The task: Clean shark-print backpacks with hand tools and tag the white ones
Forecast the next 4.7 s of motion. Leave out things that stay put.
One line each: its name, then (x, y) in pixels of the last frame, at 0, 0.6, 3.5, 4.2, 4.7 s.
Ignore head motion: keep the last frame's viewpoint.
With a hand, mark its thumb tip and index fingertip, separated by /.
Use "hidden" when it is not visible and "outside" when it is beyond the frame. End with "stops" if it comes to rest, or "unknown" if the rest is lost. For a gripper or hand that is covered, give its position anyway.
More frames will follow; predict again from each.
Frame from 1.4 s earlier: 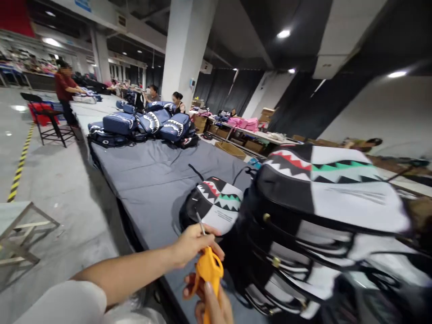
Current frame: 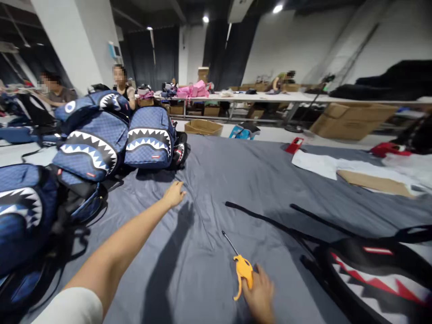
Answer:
orange air blow gun: (244, 271) (256, 281) hidden hidden hidden
black and white shark backpack: (179, 151) (189, 151) hidden hidden hidden
left hand: (188, 194)/(188, 186) (187, 161)/(182, 157) unknown
right hand: (247, 277)/(248, 274) (254, 284)/(258, 271) unknown

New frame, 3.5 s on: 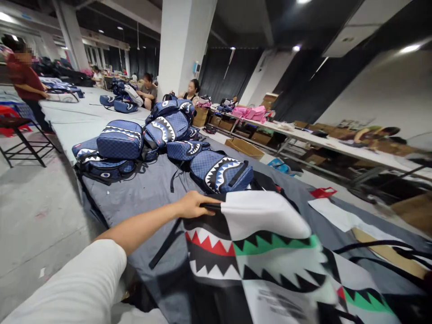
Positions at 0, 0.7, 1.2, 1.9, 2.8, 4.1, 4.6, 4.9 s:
orange air blow gun: hidden hidden (232, 288) (290, 272) (199, 277) (198, 243) (237, 309) outside
black and white shark backpack: (253, 261) (166, 216) (190, 245) (182, 253) (181, 255) (179, 250) (177, 249) (188, 249)
left hand: (212, 213)/(218, 202) (180, 225)/(175, 208) (183, 259)/(185, 236) (143, 239)/(144, 231) (142, 237)/(145, 243) (169, 249)/(169, 230) (171, 321)/(185, 283) (182, 262)/(184, 269)

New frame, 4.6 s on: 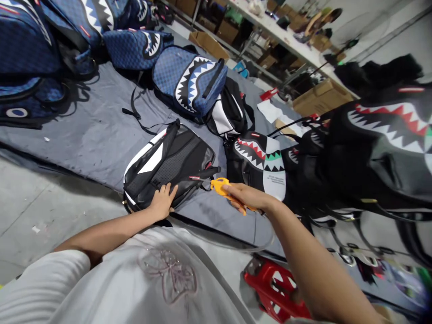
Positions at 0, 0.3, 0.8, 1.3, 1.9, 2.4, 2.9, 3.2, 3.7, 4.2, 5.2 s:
orange air blow gun: (221, 187) (237, 201) (251, 175) (206, 217) (185, 213) (192, 212) (197, 211) (183, 243) (175, 230) (179, 233) (182, 227)
black and white shark backpack: (169, 169) (176, 165) (180, 158) (182, 159) (180, 160) (183, 158) (183, 156) (184, 156) (183, 157) (182, 157) (216, 149)
left hand: (174, 210)/(178, 188) (173, 177)/(175, 180) (192, 183)/(191, 172) (152, 156)/(151, 155) (151, 160)/(156, 165) (153, 157)/(163, 165) (153, 157)/(167, 164) (155, 158)/(168, 165) (162, 175)/(162, 172) (159, 212)/(165, 202) (188, 169)/(189, 158)
right hand: (225, 181)/(231, 190) (235, 200)/(242, 217) (242, 181)/(240, 188) (206, 219)/(204, 222) (182, 217)/(189, 217) (190, 216)/(194, 216) (194, 217)/(197, 219) (182, 244)/(183, 243) (174, 237)/(176, 236) (178, 237)/(180, 236) (179, 233)/(183, 223)

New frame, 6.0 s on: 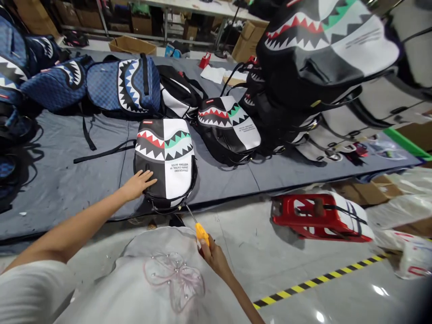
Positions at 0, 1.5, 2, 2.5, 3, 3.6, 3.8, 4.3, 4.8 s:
orange air blow gun: (202, 234) (165, 185) (198, 167) (201, 190) (195, 198) (183, 194) (184, 193) (192, 179) (193, 181)
black and white shark backpack: (165, 162) (174, 177) (166, 178) (170, 175) (167, 170) (167, 170) (166, 168) (174, 160) (174, 162)
left hand: (143, 194)/(157, 182) (187, 153)/(177, 155) (159, 146)/(156, 153) (163, 141)/(157, 150) (163, 139)/(158, 146) (167, 139)/(159, 146) (166, 139)/(159, 146) (185, 154)/(176, 155) (172, 146)/(167, 147)
right hand: (202, 237)/(199, 238) (167, 193)/(172, 194) (196, 173)/(201, 175) (198, 185)/(197, 198) (200, 190)/(191, 195) (187, 188)/(180, 198) (188, 188)/(180, 198) (188, 177)/(195, 181) (191, 176)/(199, 188)

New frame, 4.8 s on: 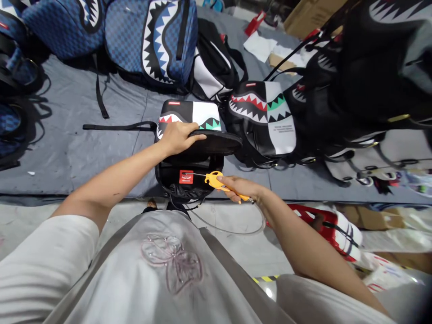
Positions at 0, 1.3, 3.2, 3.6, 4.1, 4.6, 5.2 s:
orange air blow gun: (216, 181) (311, 153) hidden (246, 140) (220, 164) (226, 169) (265, 160)
black and white shark backpack: (191, 148) (216, 147) (278, 110) stops
black and white shark backpack: (215, 63) (215, 63) (181, 132) (189, 130) (189, 130) (177, 132) (201, 172)
blue checkered shark backpack: (151, 40) (151, 40) (151, 40) (120, 95) (79, 107) stops
left hand: (205, 136)/(196, 135) (219, 143)/(208, 142) (139, 134)/(145, 129) (164, 107)/(162, 90) (157, 159)/(143, 140) (175, 179)/(181, 166) (171, 190)/(156, 179)
right hand: (216, 175)/(221, 189) (322, 140)/(317, 133) unknown

